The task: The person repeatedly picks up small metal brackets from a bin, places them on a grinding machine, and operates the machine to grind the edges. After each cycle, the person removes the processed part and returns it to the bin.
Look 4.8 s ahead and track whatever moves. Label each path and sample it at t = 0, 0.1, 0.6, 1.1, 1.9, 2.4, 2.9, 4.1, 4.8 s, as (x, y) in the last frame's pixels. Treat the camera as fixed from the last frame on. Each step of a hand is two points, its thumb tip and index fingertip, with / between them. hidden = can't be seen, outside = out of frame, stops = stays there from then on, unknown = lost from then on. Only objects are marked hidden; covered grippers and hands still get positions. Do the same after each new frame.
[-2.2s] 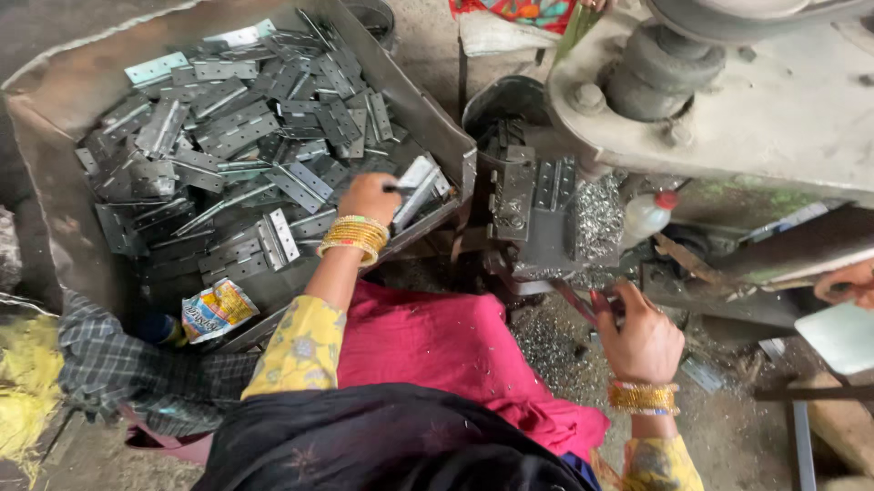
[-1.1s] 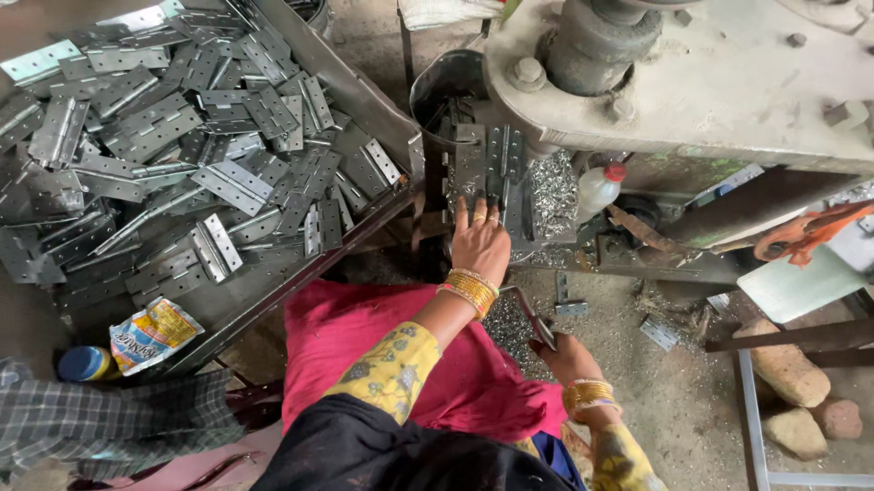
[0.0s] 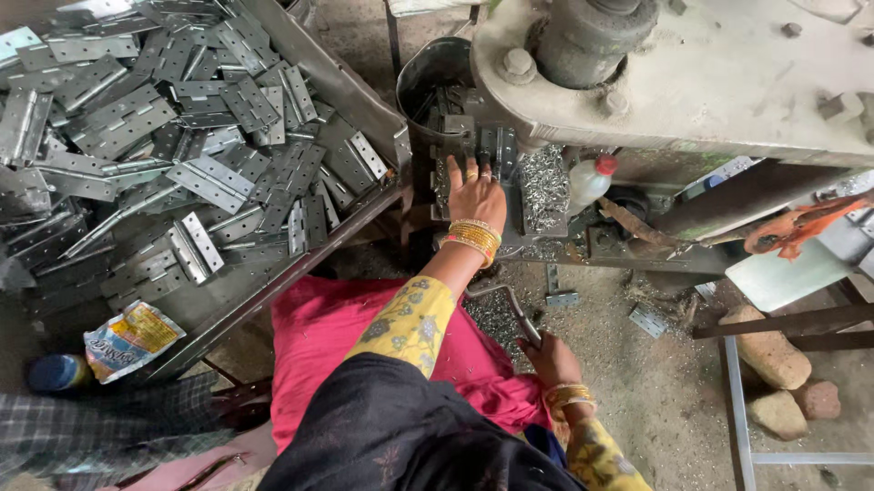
bent metal lever handle: (526, 323) (530, 322) (532, 287) (528, 291) (519, 322) (510, 325) (508, 318) (516, 319) (506, 325)
steel hinge: (494, 153) (503, 153) (497, 259) (483, 220) (489, 205) (482, 210) (483, 205) (491, 203) (484, 184)
left hand: (492, 191)/(491, 183) (497, 189)/(497, 177) (491, 272)/(487, 251) (471, 249)/(469, 230) (482, 227)/(475, 217) (472, 237)/(462, 227) (471, 237)/(463, 226) (484, 231)/(479, 223) (472, 213)/(467, 204)
right hand: (521, 333)/(532, 339) (514, 331)/(529, 338) (542, 297)/(559, 279) (540, 300)/(560, 290) (516, 338)/(537, 344) (511, 329)/(520, 348) (510, 327)/(516, 341) (534, 325)/(539, 344) (507, 332)/(517, 354)

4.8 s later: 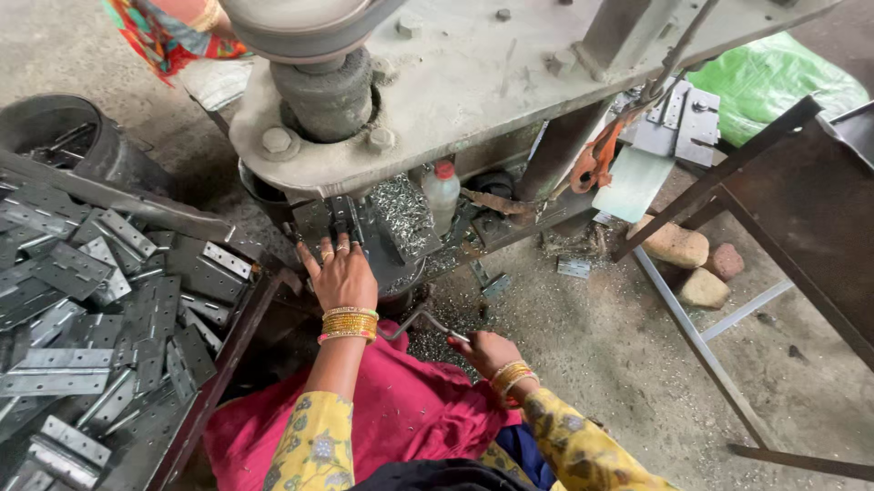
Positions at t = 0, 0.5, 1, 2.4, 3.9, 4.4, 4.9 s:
bent metal lever handle: (445, 329) (451, 320) (426, 306) (418, 303) (423, 298) (420, 303) (430, 289)
steel hinge: (347, 222) (351, 205) (349, 213) stops
steel hinge: hidden hidden (189, 352) (183, 360) hidden hidden (161, 368)
left hand: (357, 250)/(352, 242) (359, 245)/(356, 232) (208, 371)/(179, 363) (196, 376)/(179, 371) unknown
right hand: (447, 335)/(469, 349) (455, 345)/(470, 348) (440, 307)/(453, 302) (441, 301)/(450, 298) (413, 326)/(423, 317) (407, 328)/(422, 323) (441, 303)/(452, 298)

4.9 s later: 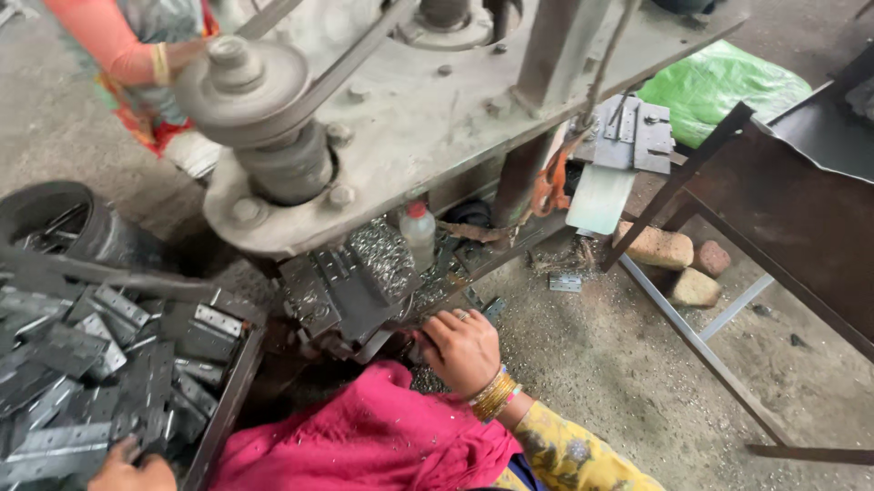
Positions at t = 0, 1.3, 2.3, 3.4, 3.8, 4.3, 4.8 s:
bent metal lever handle: (410, 329) (450, 335) (452, 348) (442, 334) (440, 331) (444, 333) (462, 344)
steel hinge: (153, 443) (343, 280) (327, 256) (349, 283) (355, 309) (350, 285) (340, 277)
left hand: (162, 467)/(141, 447) (367, 296)/(362, 288) (352, 286)/(349, 280) (400, 294)/(393, 283) (389, 328)/(382, 311) (375, 299)/(362, 287) (368, 292)/(357, 284)
right hand: (421, 341)/(431, 335) (470, 348)/(484, 340) (465, 361)/(476, 352) (456, 344)/(470, 328) (461, 346)/(474, 331) (463, 343)/(474, 329) (474, 358)/(487, 349)

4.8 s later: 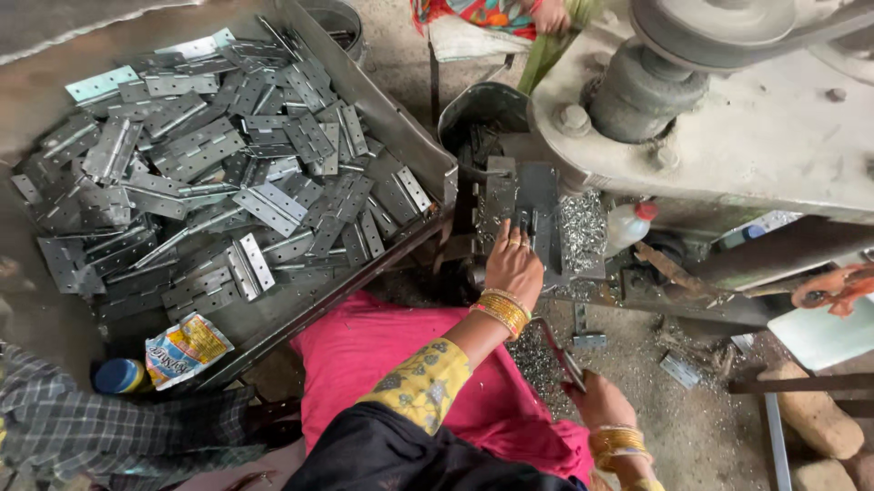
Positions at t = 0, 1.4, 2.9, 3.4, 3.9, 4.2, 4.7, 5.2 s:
bent metal lever handle: (563, 357) (570, 341) (562, 331) (575, 331) (563, 352) (565, 342) (568, 337) (558, 341)
steel hinge: (531, 229) (536, 189) stops
steel hinge: hidden hidden (415, 223) (537, 255) (535, 227) (533, 227) (533, 223) (527, 218)
left hand: (533, 257)/(524, 244) (528, 239)/(529, 234) (393, 222)/(397, 200) (538, 286)/(533, 274) (534, 250)/(527, 238) (530, 262)/(523, 251) (534, 266)/(523, 263) (531, 255)/(525, 246)
right hand: (568, 377)/(582, 379) (570, 372)/(585, 377) (583, 344)/(600, 346) (587, 345)/(605, 337) (564, 362)/(584, 368) (568, 360)/(584, 365) (565, 360)/(579, 363) (559, 362)/(567, 359)

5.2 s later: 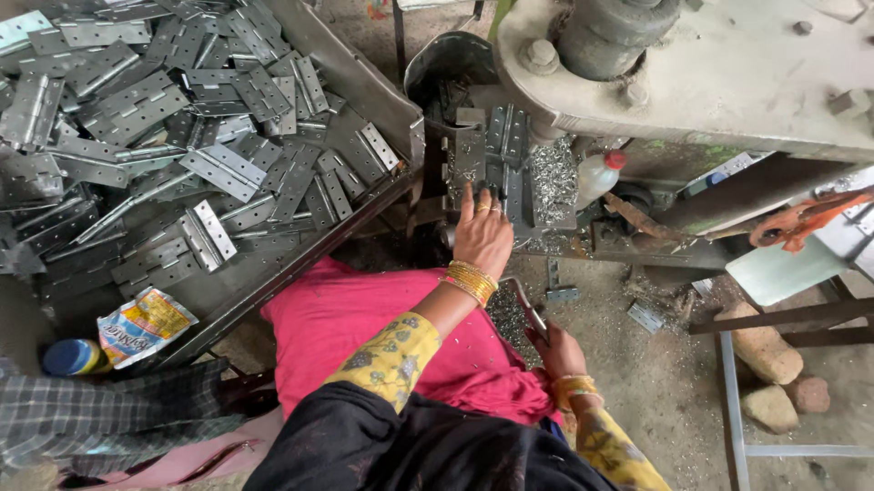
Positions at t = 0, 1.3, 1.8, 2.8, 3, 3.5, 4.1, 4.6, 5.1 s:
bent metal lever handle: (531, 312) (535, 330) (555, 291) (537, 323) (537, 316) (541, 321) (533, 326) (534, 320) (536, 294)
steel hinge: (501, 188) (515, 166) (523, 245) (511, 199) (510, 192) (510, 197) (507, 169) (513, 153) (507, 178)
left hand: (505, 226)/(499, 217) (506, 205)/(507, 195) (519, 255)/(527, 240) (508, 226)/(502, 215) (506, 234)/(501, 221) (504, 231)/(500, 227) (503, 205)/(499, 198) (507, 195)/(505, 179) (306, 193)/(288, 180)
right hand: (532, 333)/(539, 329) (525, 348)/(535, 349) (567, 305)/(583, 286) (543, 331)/(563, 336) (544, 336)/(561, 339) (542, 339)/(558, 345) (530, 338)/(544, 341) (526, 342)/(538, 346) (563, 286)/(578, 291)

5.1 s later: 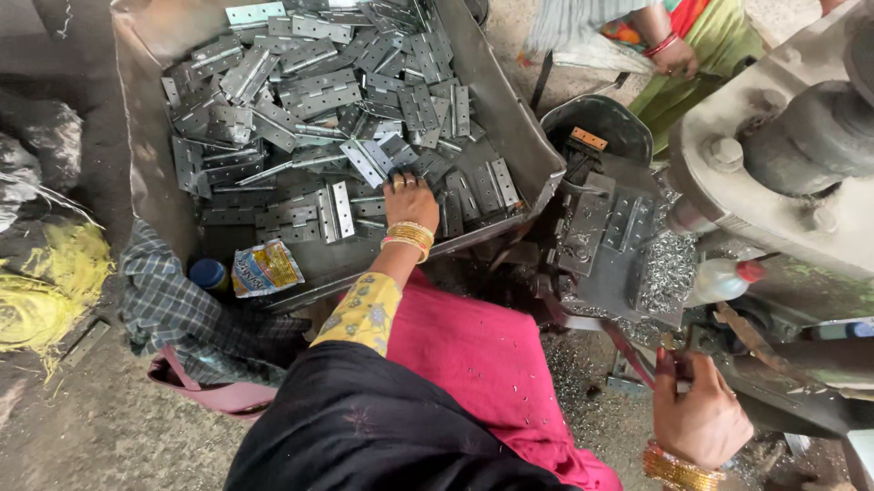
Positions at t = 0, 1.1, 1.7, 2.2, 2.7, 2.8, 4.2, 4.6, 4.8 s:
shiny bluish steel hinge: (367, 161) (388, 154) hidden hidden hidden hidden hidden hidden hidden
left hand: (431, 194)/(420, 178) (454, 251)/(455, 233) (469, 241)/(459, 217) (469, 229)/(462, 209) (468, 217)/(467, 199) (453, 207)/(447, 185) (467, 205)/(459, 175) (478, 214)/(462, 167) (478, 213)/(478, 182)
right hand: (665, 354)/(680, 365) (667, 364)/(682, 369) (663, 366)/(681, 364) (662, 372)/(677, 365) stops

